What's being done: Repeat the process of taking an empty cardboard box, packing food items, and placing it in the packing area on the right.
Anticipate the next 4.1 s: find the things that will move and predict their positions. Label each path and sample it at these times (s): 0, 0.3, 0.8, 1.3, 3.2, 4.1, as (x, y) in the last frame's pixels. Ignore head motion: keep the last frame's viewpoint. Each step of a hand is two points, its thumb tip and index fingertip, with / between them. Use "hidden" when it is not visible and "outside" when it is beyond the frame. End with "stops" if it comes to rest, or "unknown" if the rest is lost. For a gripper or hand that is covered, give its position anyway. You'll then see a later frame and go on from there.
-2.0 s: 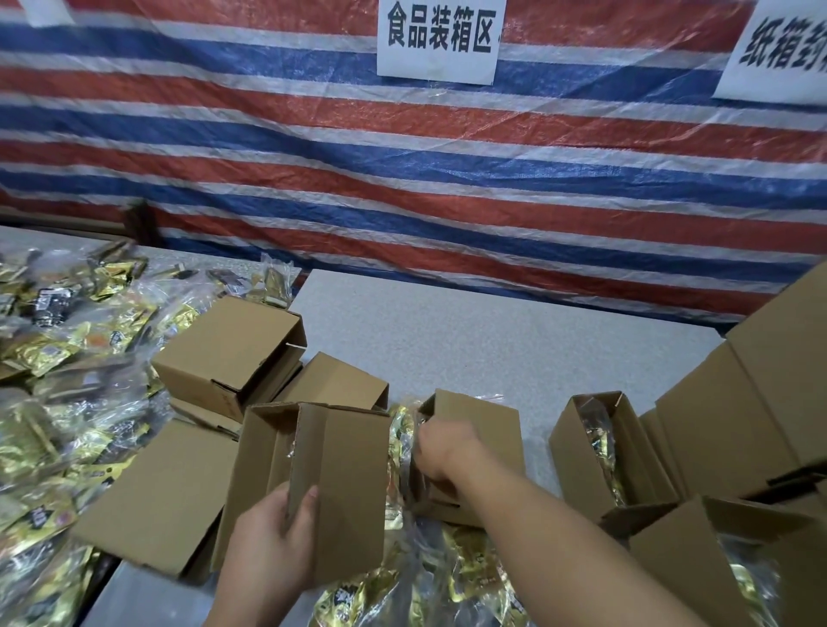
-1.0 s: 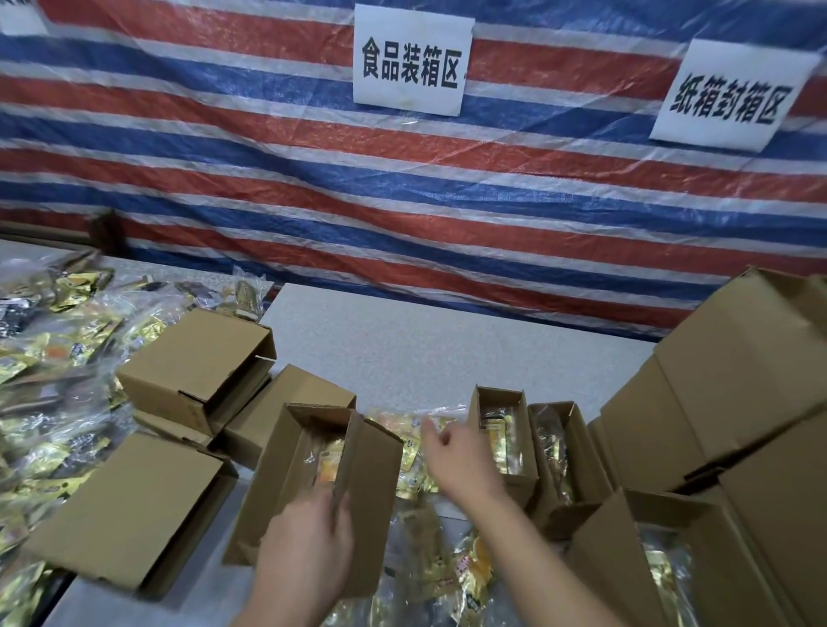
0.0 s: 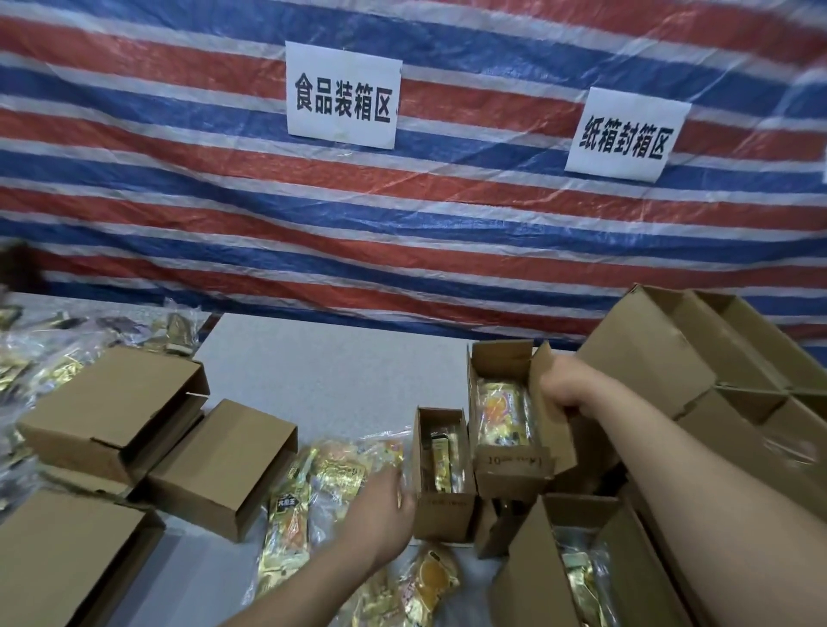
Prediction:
cardboard box with handwritten flap: (514, 420) (526, 435) stops
small narrow cardboard box: (442, 473) (445, 469) (451, 476) (441, 494) stops
left hand: (413, 481)/(404, 463) (437, 471)/(413, 446) (432, 492)/(415, 438) (348, 517)/(344, 503) unknown
right hand: (550, 382)/(543, 386) (556, 403)/(555, 403) (570, 400)/(564, 387) (445, 369)/(454, 378) unknown

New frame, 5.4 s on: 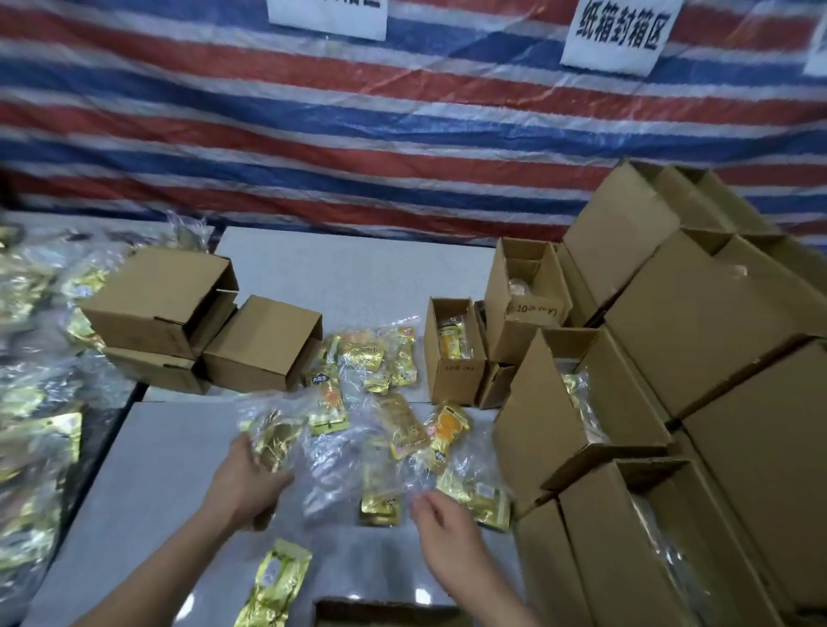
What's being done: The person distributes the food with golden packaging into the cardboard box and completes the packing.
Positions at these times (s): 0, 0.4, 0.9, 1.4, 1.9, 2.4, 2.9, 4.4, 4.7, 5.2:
open brown cardboard box: (388, 614) (388, 614) (388, 614) outside outside outside outside outside stops
clear bag of gold snack packets: (273, 442) (422, 284) (495, 457) outside outside outside outside stops
clear bag of gold snack packets: (375, 485) (375, 485) (375, 485) (375, 485) (375, 485) (375, 485) (375, 485) (357, 406) (403, 408) (468, 470)
left hand: (290, 470)/(254, 441) (443, 343)/(421, 270) (357, 502)/(353, 463) outside/(333, 574) (328, 611)/(339, 564) (329, 610)/(340, 562) (331, 616)/(339, 579) (374, 411)/(360, 413) (423, 433)/(434, 397) (360, 534)/(363, 517)
right hand: (410, 497)/(402, 523) (385, 283)/(357, 300) (463, 436)/(445, 425) outside outside outside (402, 574)/(411, 595) (371, 410)/(377, 402) (378, 381)/(373, 363) (436, 497)/(436, 451)

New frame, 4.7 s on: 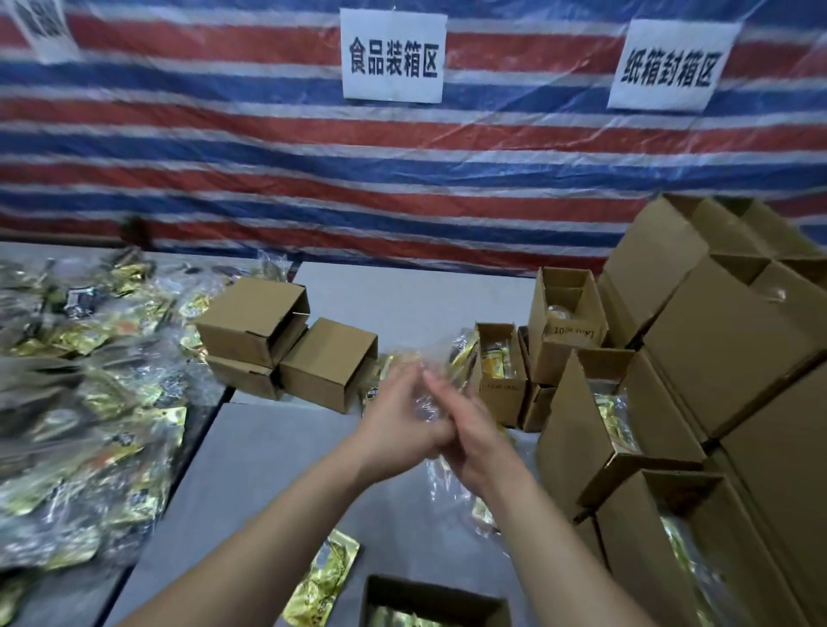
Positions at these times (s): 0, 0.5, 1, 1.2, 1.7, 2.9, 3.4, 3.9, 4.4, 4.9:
open brown cardboard box: (433, 606) (433, 606) outside outside outside outside outside (491, 594) (500, 596) (500, 508)
clear bag of gold snack packets: (437, 401) (494, 456) outside outside outside outside (521, 444) stops
clear bag of orange and gold snack packets: (488, 448) (488, 448) (488, 448) (488, 448) (488, 448) (488, 448) (488, 448) (495, 441) (452, 454) (388, 482)
clear bag of gold snack packets: (483, 513) (483, 513) (483, 513) (483, 513) (483, 513) (483, 513) (483, 513) (483, 513) (478, 511) (438, 528)
left hand: (451, 420)/(462, 391) (400, 516)/(403, 503) (381, 576)/(390, 587) (381, 580)/(387, 591) (380, 583)/(388, 595) (421, 561)/(430, 575) (430, 532)/(438, 547) (514, 501)/(525, 451) (464, 521)/(458, 486) (419, 526)/(408, 496)
right hand: (416, 375)/(415, 367) (461, 476)/(465, 442) outside outside outside outside/(463, 534) (521, 600)/(501, 602) (535, 603)/(531, 572) (549, 588)/(538, 553) (537, 502)/(532, 495)

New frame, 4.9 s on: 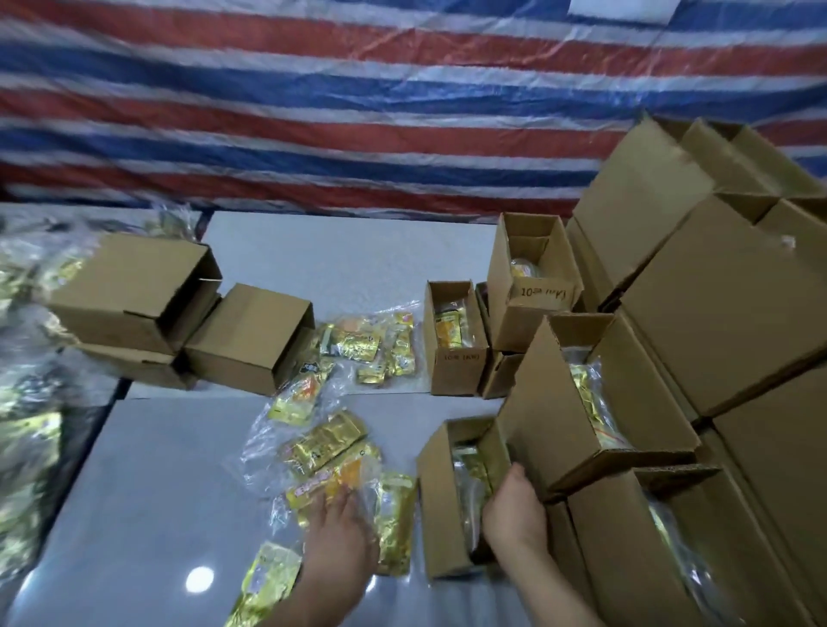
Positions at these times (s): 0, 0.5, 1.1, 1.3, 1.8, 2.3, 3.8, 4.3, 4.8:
open brown cardboard box: (463, 498) (466, 425) (482, 425) stops
open brown cardboard box: (251, 337) (251, 337) (250, 332) (249, 332) (309, 344) outside outside stops
clear bag of orange and gold snack packets: (333, 481) (328, 480) (328, 480) (328, 480) (328, 480) (328, 480) (317, 468) (373, 396) (442, 516)
left hand: (372, 527)/(359, 491) (343, 515)/(348, 515) (286, 357)/(265, 332) (274, 362)/(260, 329) (246, 306)/(270, 298) (290, 543)/(304, 544) (342, 477)/(321, 444) (384, 434)/(394, 393) (332, 581)/(327, 510)
right hand: (504, 490)/(498, 481) (496, 414)/(504, 390) (402, 391)/(400, 374) (416, 401)/(413, 390) (366, 308)/(385, 250) (392, 550)/(402, 556) (428, 558)/(426, 576) (364, 378)/(320, 383) (401, 566)/(390, 500)

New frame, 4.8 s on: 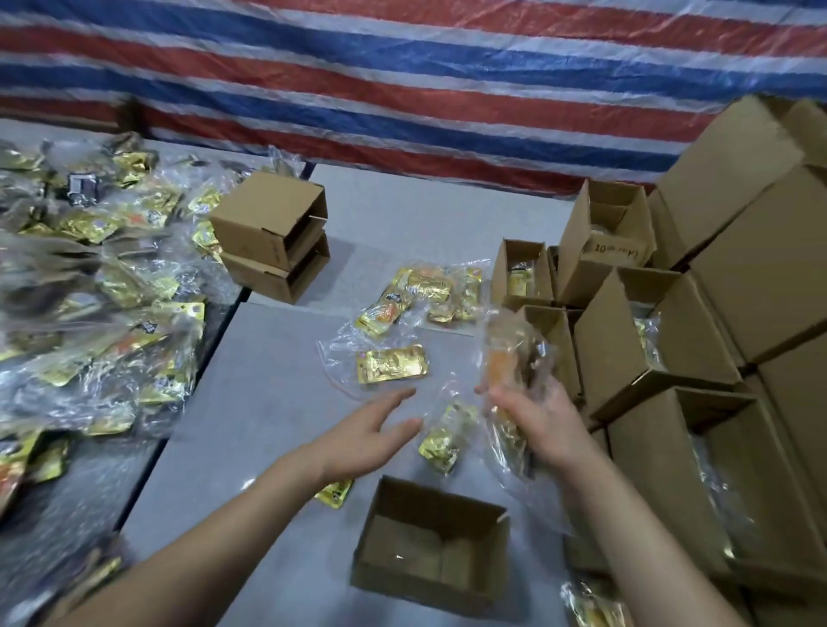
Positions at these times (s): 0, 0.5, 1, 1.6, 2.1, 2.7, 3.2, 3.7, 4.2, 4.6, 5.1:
open brown cardboard box: (430, 543) (430, 549) (430, 543) (446, 511) (446, 511) (446, 511) (446, 511) (434, 550) (431, 529) (438, 528) (463, 537)
clear bag of orange and gold snack packets: (510, 388) (402, 553) (413, 549) (426, 542) (426, 542) (426, 542) (426, 542) (426, 542) hidden hidden hidden
clear bag of gold snack packets: (447, 434) (447, 434) (447, 434) (447, 434) (452, 432) (476, 365) (509, 323) (433, 480) (407, 523) (410, 531) (549, 442)
left hand: (422, 421)/(415, 383) (386, 491)/(397, 497) (382, 492)/(394, 496) (400, 442)/(406, 452) (466, 448)/(443, 397) (487, 382)/(465, 360) (508, 342)/(508, 292) (398, 468)/(407, 460) (394, 471)/(403, 474) (395, 476)/(403, 478) (429, 460)/(435, 469)
right hand: (487, 392)/(476, 364) (410, 566)/(410, 537) (409, 555)/(417, 569) (473, 461)/(468, 461) (480, 455)/(479, 465) (492, 367)/(514, 373) (498, 301)/(502, 289) (420, 512)/(422, 466) (401, 532)/(408, 509) (403, 512)/(403, 528) (479, 492)/(470, 457)

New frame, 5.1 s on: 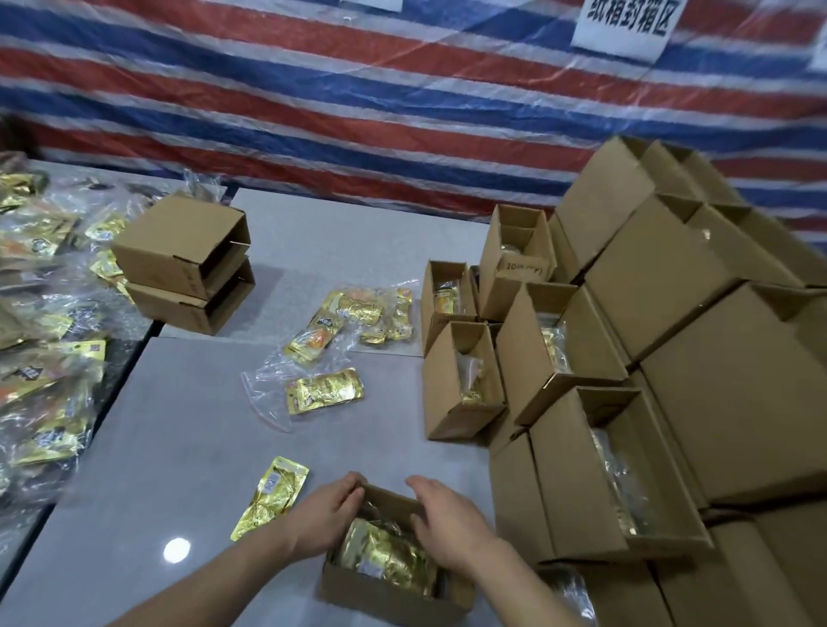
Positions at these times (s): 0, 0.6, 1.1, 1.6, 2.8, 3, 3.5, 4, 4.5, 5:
open brown cardboard box: (394, 558) (466, 473) (485, 459) (480, 439) stops
open brown cardboard box: (182, 244) (182, 244) (182, 244) (182, 244) (307, 244) (348, 301) (362, 532) (369, 482) stops
clear bag of gold snack packets: (323, 389) (323, 389) (323, 389) (323, 389) (323, 389) (323, 389) (323, 389) (331, 384) (330, 397) (405, 305)
left hand: (362, 485)/(369, 494) (469, 467)/(433, 442) (477, 459)/(467, 434) (333, 378)/(326, 367) (253, 170)/(265, 178) (307, 230)/(314, 238) (338, 482)/(335, 495) (335, 408)/(329, 364) (319, 419)/(321, 395) (403, 334)/(415, 308)
right hand: (414, 510)/(404, 477) (496, 474)/(500, 452) (486, 461)/(505, 425) (406, 398)/(405, 384) (317, 188)/(314, 174) (358, 255)/(377, 257) (387, 496)/(394, 495) (377, 435)/(390, 436) (387, 424)/(391, 433) (374, 291)/(370, 298)

